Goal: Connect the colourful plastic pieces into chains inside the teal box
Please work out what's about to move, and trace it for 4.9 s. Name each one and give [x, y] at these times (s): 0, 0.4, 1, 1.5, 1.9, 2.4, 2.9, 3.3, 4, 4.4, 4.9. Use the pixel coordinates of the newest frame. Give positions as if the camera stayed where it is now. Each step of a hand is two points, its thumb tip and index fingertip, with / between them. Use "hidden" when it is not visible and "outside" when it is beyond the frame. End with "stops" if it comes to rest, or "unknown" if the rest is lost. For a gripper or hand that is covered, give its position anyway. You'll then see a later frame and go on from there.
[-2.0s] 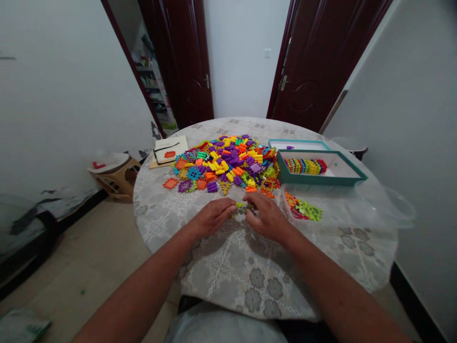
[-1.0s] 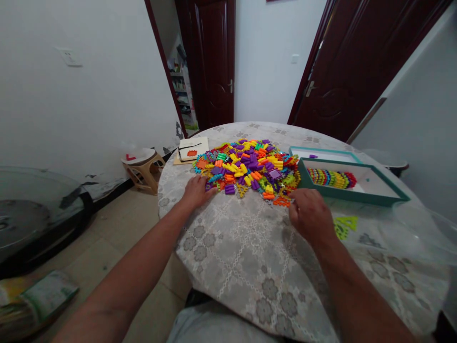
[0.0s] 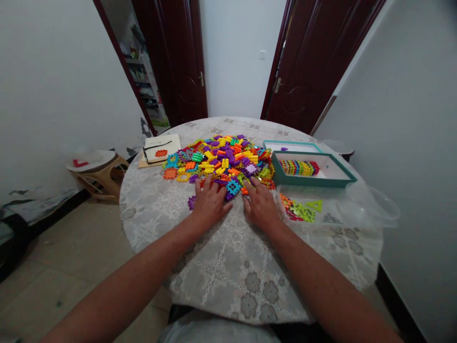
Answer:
bunch of yellow and purple ribbed blocks: hidden hidden hidden hidden [236, 192] [242, 203] [244, 207] [244, 204] [254, 197] [269, 176] [290, 143]
left hand: [230, 205]/[227, 193] [231, 203]/[232, 197] [237, 189]/[240, 178] [236, 190]/[240, 182] [233, 197]/[236, 188] [240, 208]/[245, 200] [236, 203]/[240, 202] [241, 202]/[242, 202] [240, 201]/[238, 202] stops
right hand: [246, 199]/[243, 184] [243, 202]/[244, 201] [244, 204]/[241, 200] [243, 207]/[238, 204] [249, 199]/[246, 187] [243, 207]/[240, 198] [239, 214]/[240, 199] [243, 208]/[241, 201] [252, 201]/[250, 195] [259, 165]/[260, 165] [290, 133]/[291, 132]

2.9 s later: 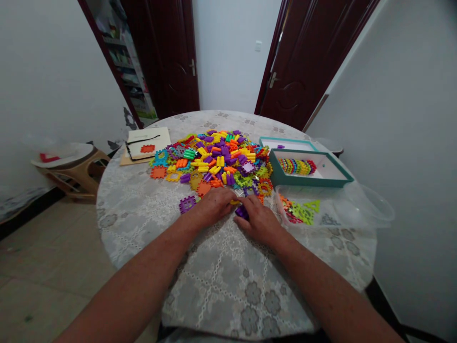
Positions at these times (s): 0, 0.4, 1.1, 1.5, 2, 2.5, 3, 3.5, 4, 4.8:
bunch of yellow and purple ribbed blocks: [240, 208] [240, 205] [251, 198] [267, 176] [287, 141] [286, 144] stops
stack of purple toothed squares: hidden hidden hidden hidden hidden hidden [243, 171] [248, 173] [237, 201] [225, 213]
left hand: [233, 205]/[237, 204] [238, 205]/[240, 204] [237, 203]/[234, 204] [238, 204]/[235, 206] [237, 204]/[234, 206] [238, 205]/[235, 206] [236, 204]/[235, 205] [236, 200]/[234, 202] [211, 178]/[216, 178] [201, 216]/[195, 200]
right hand: [237, 217]/[236, 201] [240, 211]/[238, 203] [249, 203]/[247, 196] [259, 165]/[259, 165] [288, 131]/[289, 130] [255, 140]/[255, 139] [241, 174]/[244, 168] [247, 175]/[243, 166] [241, 204]/[234, 197] [228, 216]/[224, 207]

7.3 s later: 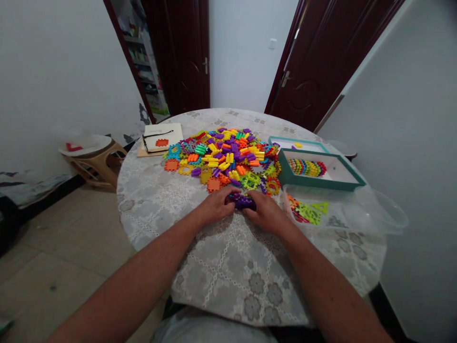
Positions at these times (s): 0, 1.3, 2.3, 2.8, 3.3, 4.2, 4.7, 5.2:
stack of purple toothed squares: [241, 201] [240, 202] [241, 202] [263, 182] [339, 157] [327, 167] stops
left hand: [233, 206]/[242, 195] [235, 195]/[241, 190] [240, 194]/[243, 196] [238, 191]/[240, 196] [240, 195]/[240, 201] [240, 200]/[242, 204] stops
right hand: [247, 210]/[242, 197] [243, 209]/[237, 194] [239, 209]/[235, 198] [261, 189]/[261, 183] [334, 159]/[341, 158] [326, 161]/[327, 164] [320, 161]/[324, 164] unknown

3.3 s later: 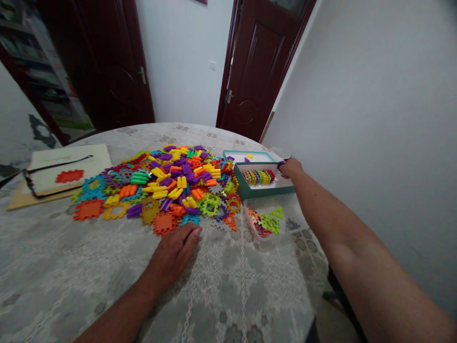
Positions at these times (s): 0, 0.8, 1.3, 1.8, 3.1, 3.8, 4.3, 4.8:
stack of purple toothed squares: [283, 167] [276, 176] stops
left hand: [200, 231]/[202, 236] [201, 236]/[204, 239] [201, 237]/[204, 239] [201, 235]/[204, 238] [190, 238]/[198, 224] [188, 237]/[192, 224] [185, 238]/[189, 227] [193, 240]/[200, 222]
right hand: [280, 168]/[283, 166] [274, 170]/[275, 172] [270, 171]/[273, 173] unknown

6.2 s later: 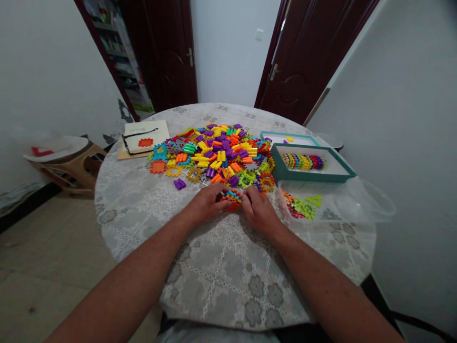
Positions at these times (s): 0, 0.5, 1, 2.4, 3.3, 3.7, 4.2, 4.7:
stack of orange, blue and yellow toothed squares: [232, 199] [231, 201] [228, 202] [230, 200] [253, 188] [292, 161] [285, 158] [285, 159]
left hand: [231, 203]/[233, 195] [231, 206]/[231, 200] [228, 208]/[230, 201] [228, 209]/[237, 187] [230, 205]/[236, 180] [206, 178]/[206, 168] [198, 185]/[193, 173] [206, 189]/[209, 177]
right hand: [243, 197]/[242, 201] [248, 195]/[241, 189] [250, 192]/[243, 190] [237, 211]/[229, 194] [253, 190]/[256, 188] [293, 160]/[298, 158] [285, 159]/[284, 161] [254, 187]/[251, 184]

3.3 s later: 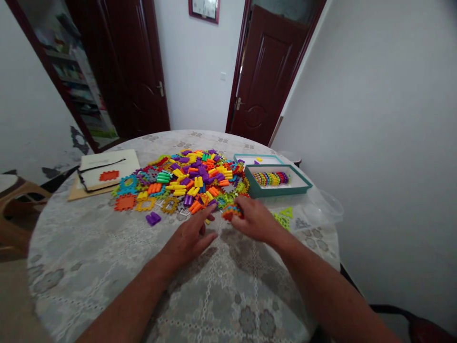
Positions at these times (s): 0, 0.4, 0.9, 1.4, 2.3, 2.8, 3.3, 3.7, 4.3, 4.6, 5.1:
stack of orange, blue and yellow toothed squares: [233, 212] [264, 180] [258, 178] stops
purple toothed square frame: [234, 211] [234, 211] [234, 211] [233, 212] [214, 222] [219, 222] [225, 219] [222, 233] [219, 238] [222, 237] [226, 229]
orange ribbed block: hidden [195, 209] [195, 209] [195, 209] [203, 223] [195, 215] [192, 221] hidden hidden hidden hidden
left hand: [212, 233]/[216, 206] [185, 208]/[185, 198] [176, 217]/[170, 204] [185, 219]/[188, 206] [206, 228]/[207, 221] [197, 218]/[200, 209] [197, 221]/[198, 218] [202, 225]/[204, 216] [205, 226]/[205, 217] [203, 226]/[202, 221] [204, 224]/[206, 223]
right hand: [234, 214]/[236, 211] [265, 179]/[268, 177] [258, 180]/[257, 181] [234, 210]/[231, 208] [215, 236]/[210, 224] [220, 227]/[215, 217] [233, 219]/[223, 209] [229, 228]/[219, 228] [217, 241]/[217, 231] [219, 241]/[218, 232] [223, 226]/[219, 222]

